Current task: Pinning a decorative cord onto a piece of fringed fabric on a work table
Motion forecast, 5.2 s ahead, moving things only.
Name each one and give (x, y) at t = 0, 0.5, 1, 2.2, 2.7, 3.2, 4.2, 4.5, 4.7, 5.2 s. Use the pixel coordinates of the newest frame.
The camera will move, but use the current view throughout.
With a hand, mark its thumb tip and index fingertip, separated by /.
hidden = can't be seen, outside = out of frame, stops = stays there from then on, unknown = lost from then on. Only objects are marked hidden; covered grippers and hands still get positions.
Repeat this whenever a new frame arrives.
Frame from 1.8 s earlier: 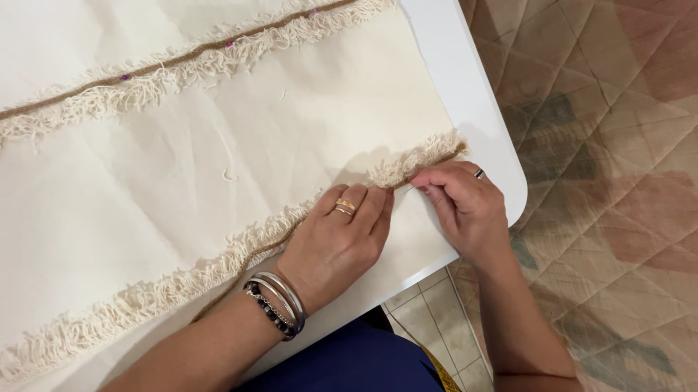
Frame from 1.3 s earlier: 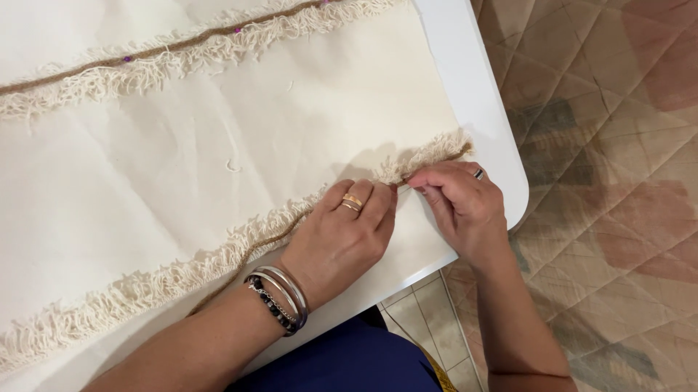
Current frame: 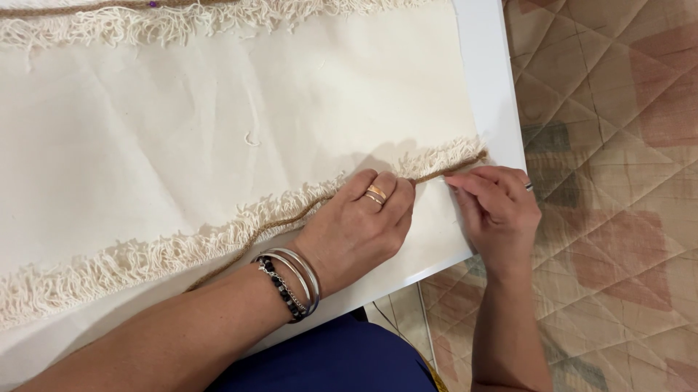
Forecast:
brown jute cord: (420, 180) (421, 180) (424, 178) (423, 181) (420, 183) (417, 183) (423, 184) (435, 178) stops
left hand: (401, 206)/(404, 198) (402, 202)/(404, 196) (405, 198)/(408, 192) (405, 199)/(404, 198) (402, 204)/(401, 202) (399, 205)/(399, 201) (399, 205)/(410, 196) (408, 204)/(431, 188) (409, 204)/(431, 188) (411, 208)/(427, 193)
right hand: (455, 178)/(454, 178) (458, 176)/(453, 177) (464, 173)/(456, 175) (445, 171)/(442, 175) (439, 177)/(436, 178) (446, 177)/(446, 180) (460, 173)/(474, 161) (486, 156)/(493, 149) (476, 162)/(491, 156) (478, 155)/(486, 148)

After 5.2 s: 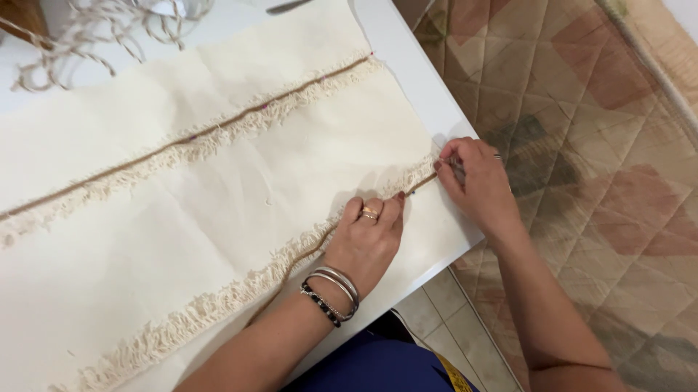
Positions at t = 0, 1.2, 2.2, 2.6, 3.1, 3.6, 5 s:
brown jute cord: (408, 192) (409, 191) (410, 190) (412, 188) (409, 190) (375, 209) (321, 238)
left hand: (393, 215)/(401, 200) (398, 209)/(403, 196) (393, 212)/(404, 194) (396, 210)/(404, 196) (392, 210)/(404, 194) (354, 228)/(362, 216) (306, 256)/(312, 252)
right hand: (440, 162)/(444, 155) (420, 191)/(421, 188) (428, 189)/(426, 180) (430, 188)/(429, 183) (439, 188)/(435, 168) (407, 198)/(399, 196) (373, 219)/(372, 214)

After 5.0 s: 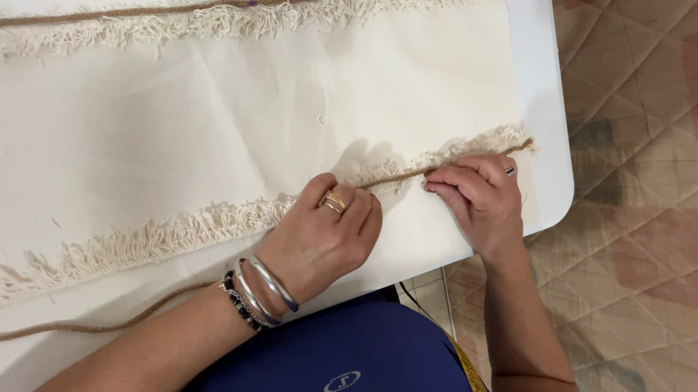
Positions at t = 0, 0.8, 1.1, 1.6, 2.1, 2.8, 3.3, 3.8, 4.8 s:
brown jute cord: (373, 184) (406, 177) (408, 178) (416, 205) (416, 202) (413, 201) (415, 201) (428, 197) (410, 189)
left hand: (359, 201)/(366, 198) (374, 183)/(385, 183) (380, 176)/(386, 179) (398, 203)/(400, 209) (392, 199)/(396, 206) (389, 205)/(396, 209) (384, 205)/(396, 210) (405, 197)/(414, 205) (389, 196)/(401, 189)
right hand: (430, 181)/(433, 175) (427, 183)/(432, 177) (428, 179)/(429, 172) (417, 186)/(412, 182) (417, 171)/(418, 165) (413, 160)/(413, 148) (412, 165)/(414, 144) (467, 179)/(461, 175) (441, 185)/(435, 184)

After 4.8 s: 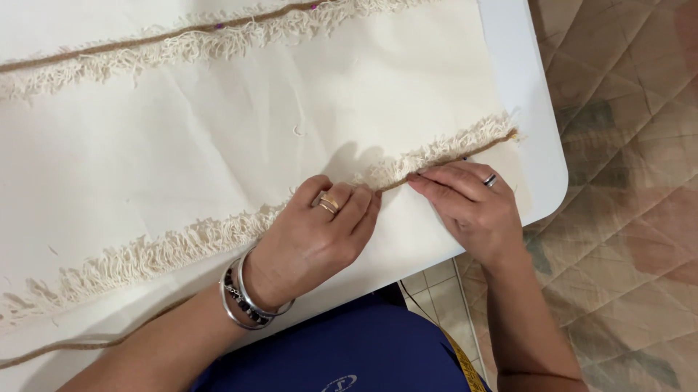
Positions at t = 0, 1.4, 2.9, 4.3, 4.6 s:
brown jute cord: (386, 188) (360, 197) stops
left hand: (363, 197)/(374, 190) (326, 214)/(343, 200) (331, 208)/(343, 194) (322, 204)/(338, 197) (325, 210)/(340, 193)
right hand: (419, 182)/(412, 181) (402, 185)/(394, 186) (385, 197)/(369, 196) stops

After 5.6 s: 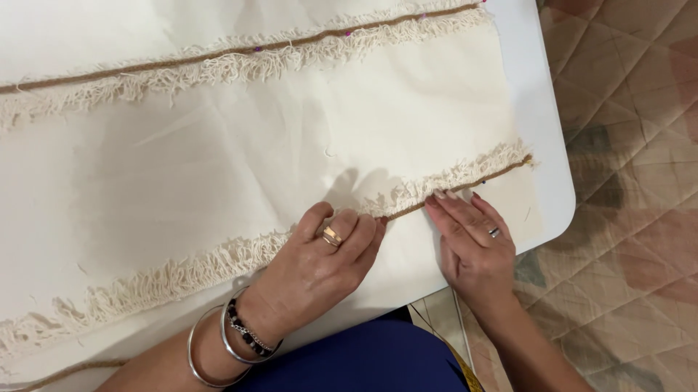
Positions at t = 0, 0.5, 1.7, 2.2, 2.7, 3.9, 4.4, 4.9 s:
brown jute cord: (395, 216) (395, 216) (132, 354) (120, 289) (110, 242) (341, 194) (399, 217) (413, 224)
thin silver sewing pin: hidden hidden hidden hidden hidden hidden (434, 376) (439, 215)
left hand: (372, 227)/(378, 217) (376, 227)/(375, 218) (331, 241)/(326, 253) unknown
right hand: (454, 217)/(430, 204) (462, 215)/(439, 202) (427, 196)/(444, 143) outside outside outside (446, 369)/(436, 366) (449, 215)/(444, 212)

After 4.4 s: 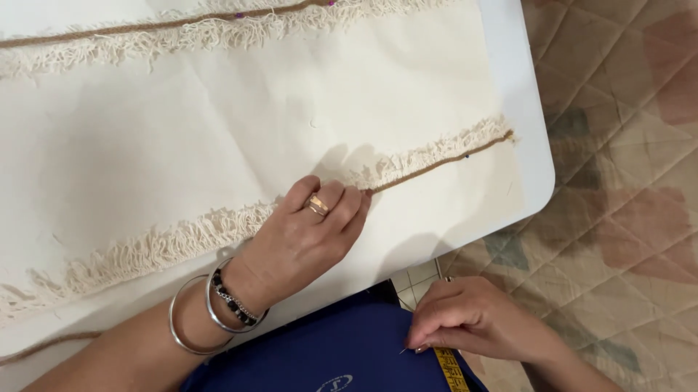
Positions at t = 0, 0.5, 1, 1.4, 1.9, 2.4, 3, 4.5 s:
brown jute cord: (378, 188) (392, 196) (401, 194) (397, 197) (396, 195) (395, 196) (394, 197) (400, 194)
thin silver sewing pin: (406, 350) (421, 192) (425, 194) (415, 194) (414, 195) (406, 198) (402, 198) hidden
left hand: (360, 199)/(364, 190) (369, 206)/(379, 195) (373, 211)/(390, 193) (367, 211)/(385, 192) (369, 211)/(386, 193) (360, 209)/(379, 199) (370, 212)/(383, 197) (380, 208)/(386, 194)
right hand: (418, 343)/(408, 341) (431, 192)/(426, 189) (432, 191)/(427, 189) (435, 191)/(422, 190) (433, 192)/(419, 190) (435, 190)/(412, 191) (427, 189)/(408, 194) (440, 198)/(419, 188)

